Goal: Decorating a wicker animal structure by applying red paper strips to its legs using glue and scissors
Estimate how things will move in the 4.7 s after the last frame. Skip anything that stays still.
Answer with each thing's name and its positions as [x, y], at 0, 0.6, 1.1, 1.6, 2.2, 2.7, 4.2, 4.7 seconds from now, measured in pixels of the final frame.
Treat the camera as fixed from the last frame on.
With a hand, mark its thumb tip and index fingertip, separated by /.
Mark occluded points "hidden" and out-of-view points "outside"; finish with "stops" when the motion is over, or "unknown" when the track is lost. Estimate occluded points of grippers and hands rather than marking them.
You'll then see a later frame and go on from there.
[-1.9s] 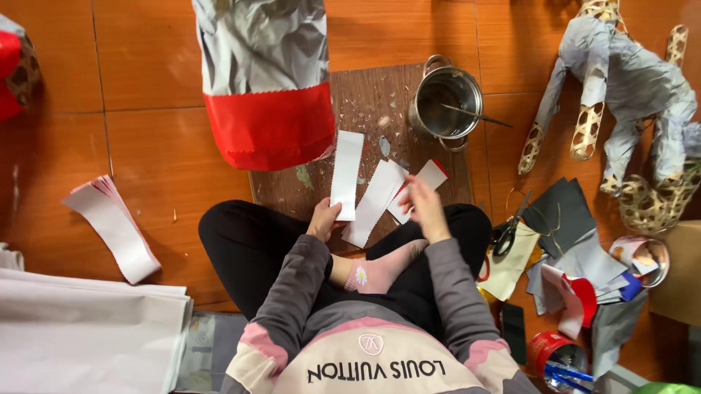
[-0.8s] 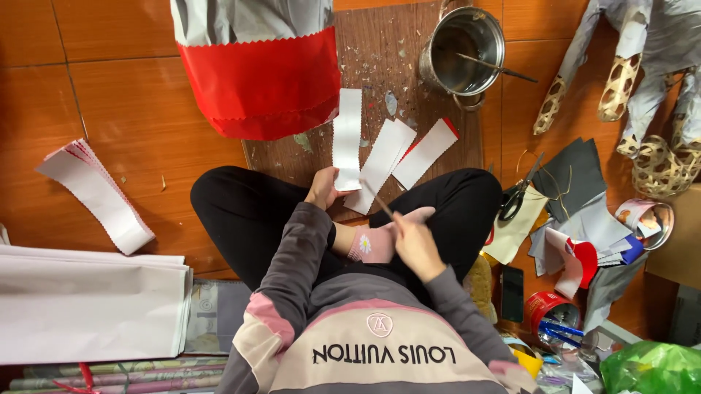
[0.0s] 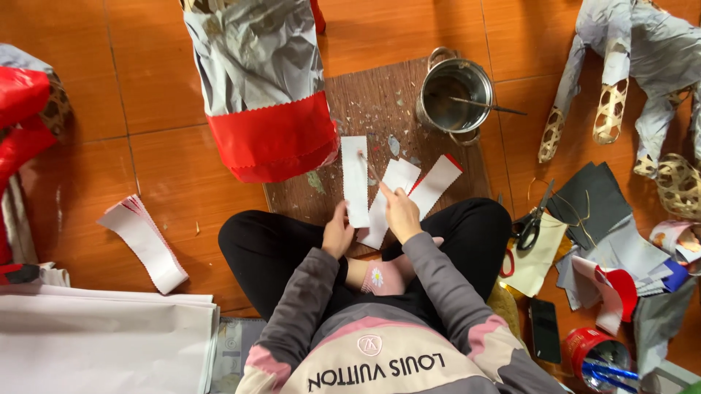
thin wooden glue brush: [371, 171] [445, 132] [470, 147] [470, 147] [470, 147] [470, 147] [476, 120] [440, 123]
red paper strip with white back: [355, 182] [355, 172] [339, 175] [255, 107] [271, 94] [257, 107] [267, 101] [267, 101]
red paper strip with white back: hidden hidden hidden hidden hidden hidden [384, 191] [389, 169]
left hand: [351, 222]/[346, 201] [355, 203]/[357, 199] [289, 195]/[287, 191] [160, 136]/[132, 89] [218, 121]/[210, 88] [200, 135]/[199, 101] [369, 216]/[360, 210] [382, 190]/[384, 156]
right hand: [390, 202]/[380, 184] [465, 137]/[454, 133] [369, 177]/[371, 167] [341, 86]/[341, 110] [328, 96]/[331, 111] [317, 116]/[304, 76] [474, 144]/[474, 143] [438, 155]/[433, 148]

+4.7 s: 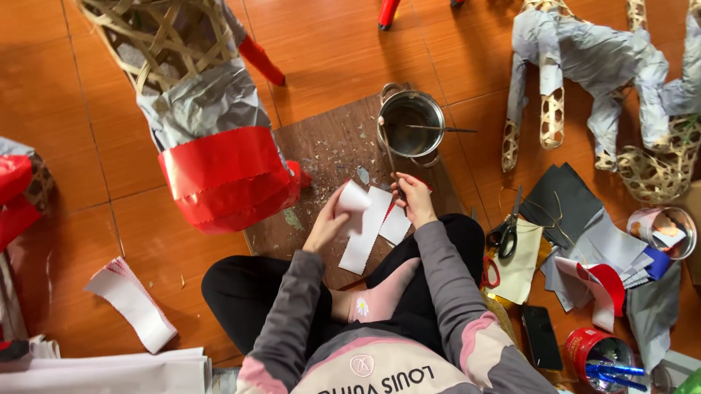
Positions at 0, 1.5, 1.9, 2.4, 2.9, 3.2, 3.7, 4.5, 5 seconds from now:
thin wooden glue brush: [389, 151] [363, 258] [326, 196] [348, 197] [404, 159] [421, 159] stops
red paper strip with white back: [352, 199] [335, 214] [336, 216] [333, 217] [328, 207] [330, 213] [212, 137] [212, 135] [214, 145]
left hand: [348, 220]/[346, 187] [334, 240]/[336, 238] [335, 242]/[334, 240] [329, 257]/[323, 237] [335, 241]/[336, 238] [332, 222]/[333, 218] [101, 177]/[77, 160] [148, 173]/[151, 142] [160, 167]/[170, 148]
right hand: [399, 178]/[395, 172] [394, 282]/[386, 270] [345, 217]/[337, 207] [367, 219]/[360, 208] [406, 168]/[397, 167] [356, 210]/[352, 186] [278, 109]/[279, 114] [262, 130]/[251, 103] [246, 145]/[242, 112]

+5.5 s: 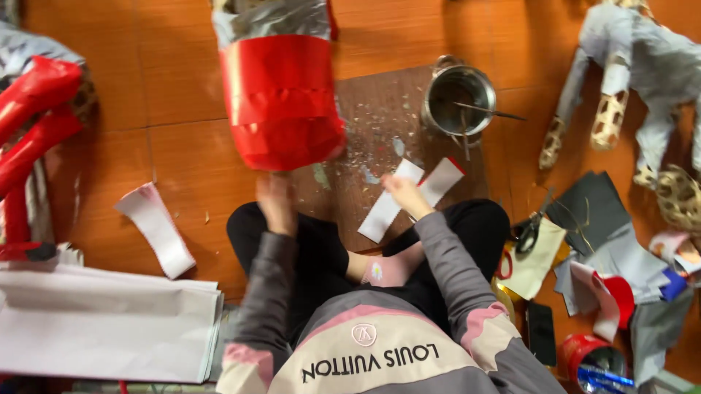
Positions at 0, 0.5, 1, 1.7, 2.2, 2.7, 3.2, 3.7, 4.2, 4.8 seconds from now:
thin wooden glue brush: [464, 135] [474, 127] [446, 135] [376, 174] [376, 241] [370, 166] [391, 169] [469, 139] [487, 139] [487, 139]
red paper strip with white back: hidden [391, 193] [374, 190] [365, 188] [364, 184] [363, 187] [363, 185] [372, 167] [381, 149] [285, 30]
left hand: [279, 179]/[282, 177] [374, 222]/[367, 218] [362, 207]/[359, 206] [368, 215]/[364, 209] [360, 210]/[356, 211] [362, 214]/[359, 216] [361, 226]/[362, 222] [371, 193]/[375, 185] [368, 163]/[371, 158] [214, 41]/[199, 23]
right hand: [385, 180]/[381, 178] [469, 146]/[472, 141] [446, 166]/[436, 162] [396, 195]/[386, 180] [395, 266]/[389, 256] [384, 194]/[375, 178] [406, 201]/[393, 182] [481, 140]/[467, 132] [400, 144]/[398, 131] [339, 17]/[334, 21]

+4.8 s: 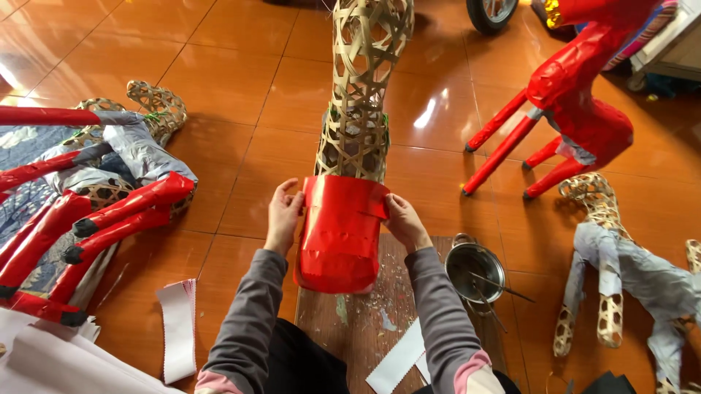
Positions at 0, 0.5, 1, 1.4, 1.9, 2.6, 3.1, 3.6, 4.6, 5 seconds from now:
thin wooden glue brush: [490, 308] [490, 308] [490, 308] [490, 308] [490, 308] [490, 308] [492, 284] [462, 286] [389, 344] [393, 376]
red paper strip with white back: [346, 194] [346, 196] [354, 195] [351, 200] [360, 201] [344, 213] stops
red paper strip with white back: [396, 361] [396, 361] [396, 361] [396, 361] [396, 361] [396, 361] [422, 339] [400, 326] [375, 314] [374, 312]
left hand: [301, 192]/[295, 181] [307, 195]/[313, 182] [306, 193]/[317, 181] [311, 195]/[318, 188] [317, 202]/[321, 190] [358, 327]/[357, 326] [394, 370]/[383, 338] [380, 353]/[375, 346] [379, 346]/[374, 346] [369, 345]/[369, 349]
right hand: [386, 195]/[382, 196] [384, 199]/[375, 191] [395, 190]/[387, 198] [394, 201]/[386, 202] [390, 204]/[387, 192] [381, 343]/[377, 343] [494, 302]/[493, 305] [455, 316]/[447, 312] [406, 377]/[402, 359] outside

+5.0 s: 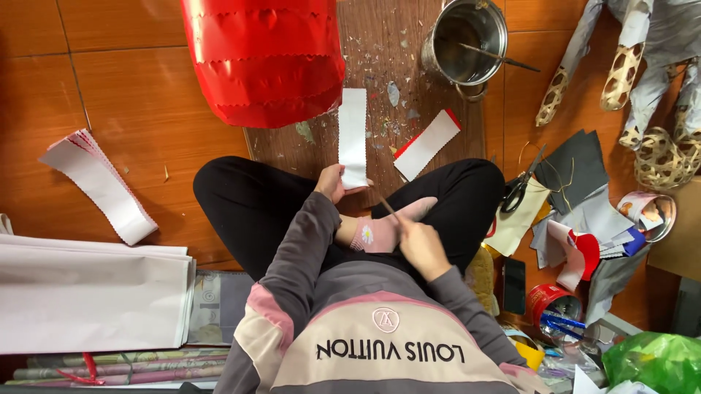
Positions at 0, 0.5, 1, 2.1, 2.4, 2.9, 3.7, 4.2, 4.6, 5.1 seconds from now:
wicker horse frame partly covered in red paper: [265, 46] [265, 46] [265, 46] [265, 46] [265, 46] [265, 46] outside outside [221, 76] [244, 100]
thin wooden glue brush: [384, 202] [374, 148] [387, 126] [487, 97] [501, 95] stops
red paper strip with white back: [353, 138] [363, 145] [376, 152] [439, 179] [469, 200] outside outside hidden hidden hidden
left hand: [349, 167]/[348, 167] [350, 171]/[344, 170] [344, 190]/[353, 176] [356, 137]/[364, 128] [385, 122]/[392, 117] outside outside outside outside [203, 90]/[226, 83]
right hand: [404, 232]/[395, 218] [384, 180]/[374, 157] [388, 157]/[378, 135] [471, 105]/[465, 91] [397, 119]/[391, 110] outside outside outside [321, 93]/[301, 52] [369, 156]/[338, 94]

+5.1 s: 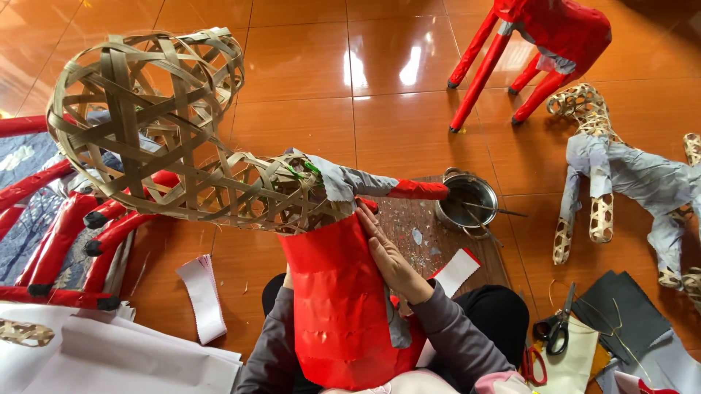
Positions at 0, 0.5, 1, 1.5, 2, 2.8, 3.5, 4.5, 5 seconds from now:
wicker horse frame partly covered in red paper: [312, 217] [313, 217] [313, 192] [372, 141] [363, 162] [369, 129] [362, 123] [363, 117] [365, 145]
red paper strip with white back: [323, 238] [326, 239] [327, 218] hidden hidden hidden hidden hidden hidden
left hand: [292, 220]/[304, 219] [280, 235]/[295, 226] [325, 193]/[337, 179] [370, 222]/[379, 215] [347, 229]/[341, 223] [350, 212]/[334, 195] [351, 191]/[317, 149] [343, 185]/[321, 141] [331, 258]/[314, 233]
right hand: [372, 240]/[357, 211] [375, 239]/[362, 209] [399, 189]/[388, 176] [372, 88]/[436, 28] [417, 129]/[428, 78] [395, 216]/[401, 195] [404, 45]/outside [387, 34]/outside [422, 250]/[424, 249]

